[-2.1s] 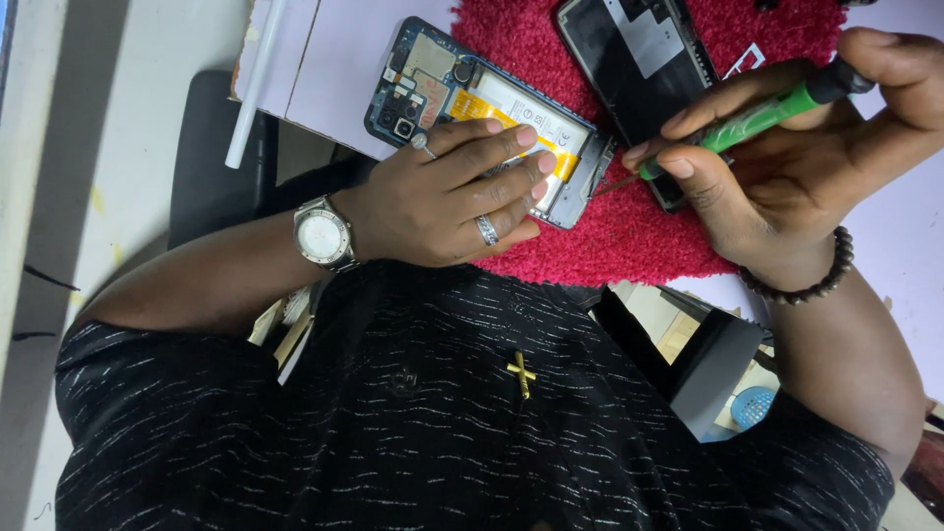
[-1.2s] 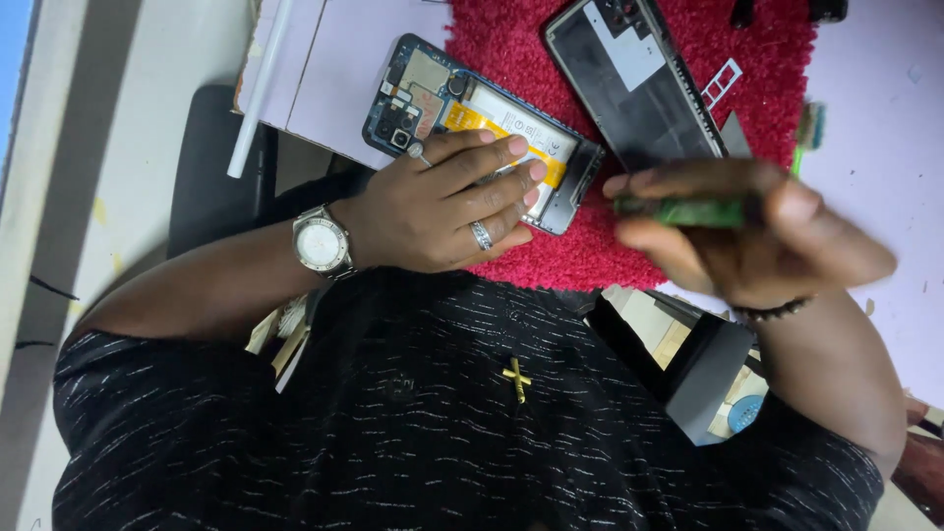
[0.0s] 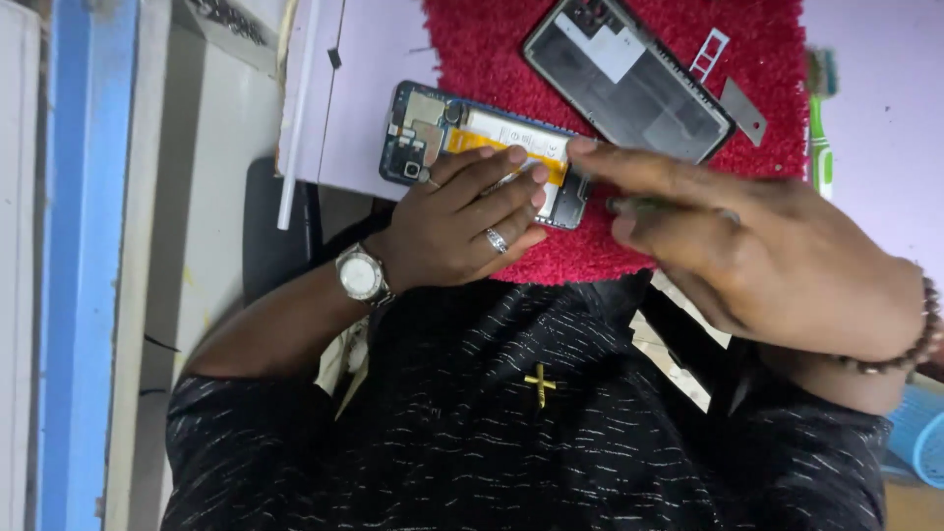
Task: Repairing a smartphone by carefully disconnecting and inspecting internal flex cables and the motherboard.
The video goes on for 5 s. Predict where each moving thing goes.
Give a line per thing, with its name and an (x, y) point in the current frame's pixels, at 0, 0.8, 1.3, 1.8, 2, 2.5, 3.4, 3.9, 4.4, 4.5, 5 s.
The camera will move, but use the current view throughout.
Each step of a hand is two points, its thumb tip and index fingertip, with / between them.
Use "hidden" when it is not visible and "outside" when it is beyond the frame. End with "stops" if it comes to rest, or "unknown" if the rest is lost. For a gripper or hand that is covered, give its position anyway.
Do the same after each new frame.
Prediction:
green and black screwdriver: (637, 207) (646, 191) (646, 187) (682, 183) (695, 182) (691, 185) (701, 140) (777, 124) (876, 103) stops
right hand: (639, 248)/(629, 238) (596, 212)/(632, 195) (617, 208)/(626, 189) (671, 190)/(673, 146) (619, 186)/(632, 176) (601, 200)/(627, 173) (609, 183)/(726, 71) unknown

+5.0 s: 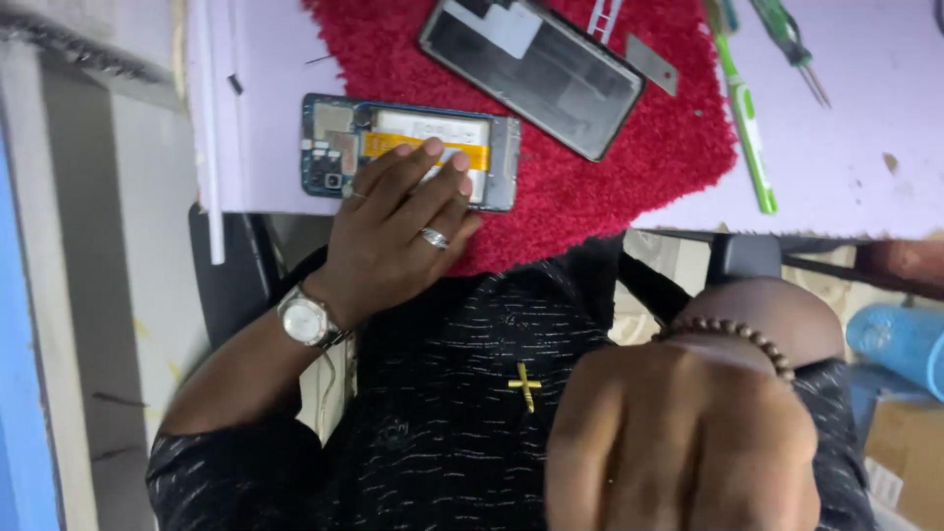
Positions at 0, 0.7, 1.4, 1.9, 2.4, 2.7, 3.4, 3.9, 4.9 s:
opened smartphone with exposed battery: (410, 152) (388, 147) (447, 95) (398, 139) (407, 142) (426, 155) (445, 168) stops
small front camera module with flex cable: hidden hidden hidden (357, 28) (376, 34) (413, 59) (446, 90) (452, 96) (449, 85)
left hand: (486, 208)/(468, 184) (513, 435)/(501, 359) (443, 304)/(395, 218) (421, 226)/(389, 154) (424, 215)/(380, 147) (431, 227)/(394, 160) (439, 231)/(411, 176) stops
right hand: (649, 526)/outside (426, 212)/(418, 91) (440, 197)/(494, 43) (447, 208)/(491, 97) (473, 188)/(464, 149) (487, 172)/(487, 167) (498, 158)/(507, 163) (500, 158)/(509, 169) (501, 149)/(511, 167)

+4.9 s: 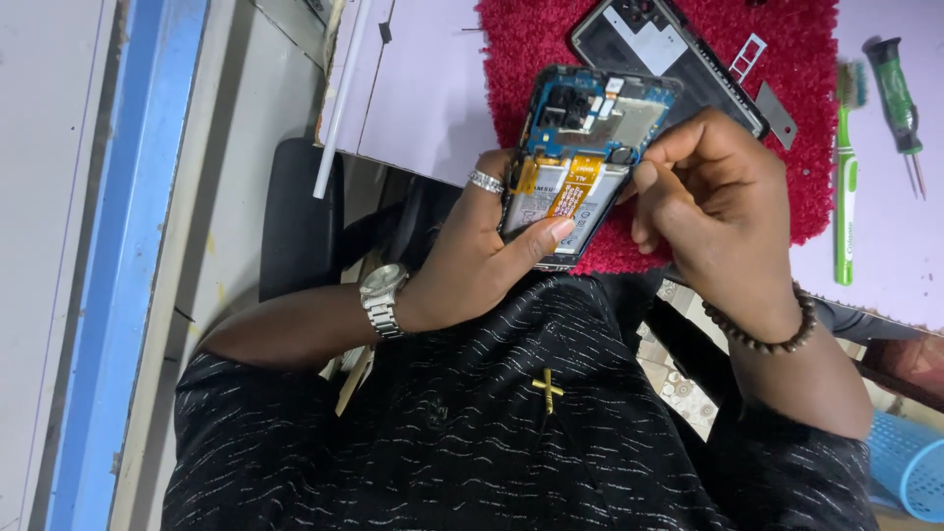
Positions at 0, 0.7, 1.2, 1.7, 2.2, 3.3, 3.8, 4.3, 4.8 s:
opened smartphone with exposed battery: (581, 165) (580, 162) (581, 168) (571, 153) (596, 225) (584, 204) stops
small front camera module with flex cable: (611, 91) (604, 77) (614, 91) (593, 56) (627, 150) (620, 156) (623, 161) (624, 166) hidden
left hand: (562, 226)/(544, 166) (563, 225)/(550, 163) (560, 229)/(537, 172) (562, 230)/(526, 134) (599, 202)/(614, 125) (592, 175)/(594, 132) (590, 179)/(595, 134) (590, 185)/(596, 137) (589, 175)/(596, 134)
right hand: (640, 161)/(647, 180) (638, 165)/(642, 184) (640, 167)/(642, 183) (611, 189)/(623, 167) (622, 237)/(640, 239) (779, 167)/(772, 199) (789, 170)/(741, 199) (789, 153)/(744, 192) (768, 152)/(744, 184)

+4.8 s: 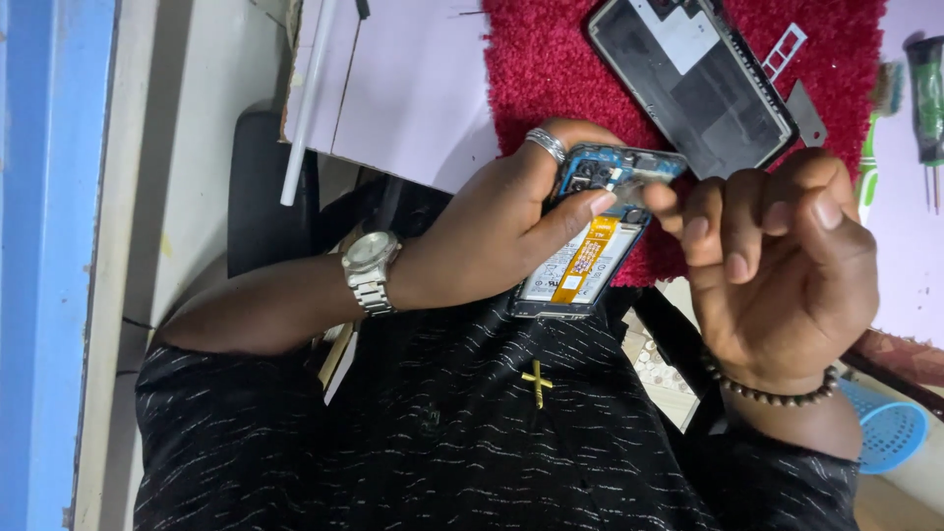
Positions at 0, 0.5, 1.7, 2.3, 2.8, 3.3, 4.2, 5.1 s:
opened smartphone with exposed battery: (594, 230) (587, 220) (587, 232) (596, 224) (593, 229) (609, 221) (580, 231) (574, 234)
green and white toothbrush: (869, 159) (869, 159) (869, 159) (869, 159) (869, 159) (869, 159) hidden (756, 54)
left hand: (602, 198)/(611, 146) (592, 168)/(588, 130) (604, 191)/(601, 151) (610, 188)/(610, 142) (611, 194)/(604, 164) (624, 188)/(616, 154) (607, 191)/(609, 158) (591, 209)/(596, 162)
right hand: (821, 199)/(785, 229) (669, 257)/(700, 212) (654, 521)/(656, 502) outside (906, 147)/(932, 132) (921, 102)/(924, 98) unknown

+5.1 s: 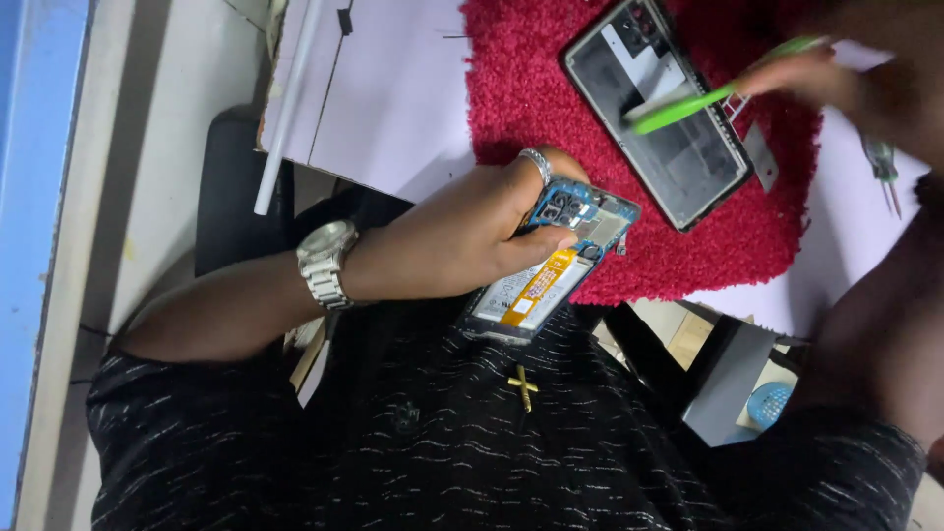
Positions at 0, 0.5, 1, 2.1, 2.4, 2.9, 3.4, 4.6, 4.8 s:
opened smartphone with exposed battery: (549, 260) (549, 258) (549, 253) (567, 251) (559, 252) stops
green and white toothbrush: (730, 89) (663, 169) (671, 167) (822, 80) (809, 63) stops
small front camera module with flex cable: (622, 243) (622, 243) (622, 243) (622, 243) (621, 233) (618, 214) (615, 192) (597, 193) (597, 191)
left hand: (566, 238)/(573, 192) (568, 230)/(577, 185) (569, 224)/(572, 181) (579, 225)/(576, 184) (577, 225)/(575, 187) stops
right hand: (750, 124)/(768, 101) (670, 160)/(709, 109) (696, 136)/(706, 119) (684, 253)/(676, 221) (602, 276)/(649, 254) (688, 173)/(677, 183) (636, 176)/(616, 187) (599, 178)/(605, 168) (604, 185)/(606, 171)

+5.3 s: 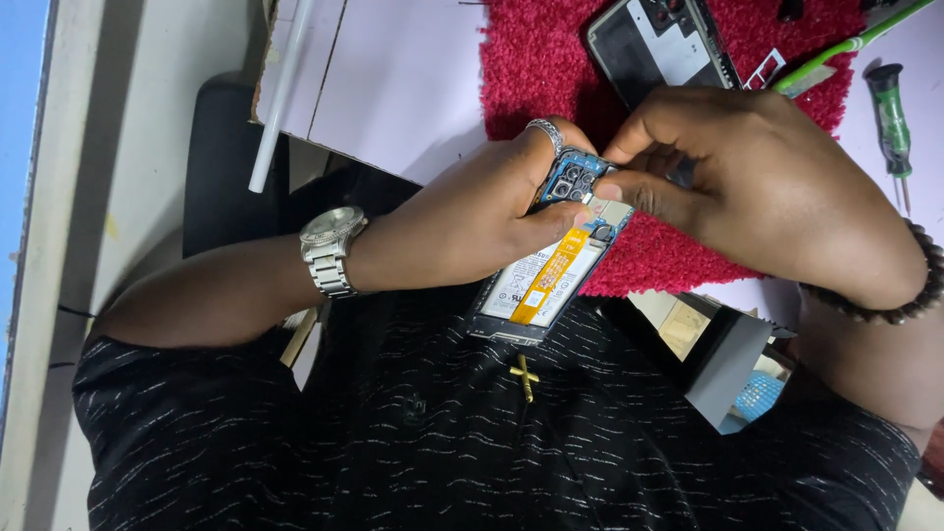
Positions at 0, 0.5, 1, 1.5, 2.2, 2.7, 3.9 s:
left hand: (583, 213)/(584, 165) (585, 214)/(586, 172) (585, 214)/(586, 167) (586, 215)/(583, 170) (584, 219)/(586, 172) (581, 215)/(585, 169) (580, 192)/(577, 170)
right hand: (610, 193)/(615, 164) (641, 169)/(614, 167) (612, 200)/(612, 172) (611, 205)/(611, 184) (633, 177)/(623, 168) (886, 20)/(841, 168) (767, 72)/(764, 171)

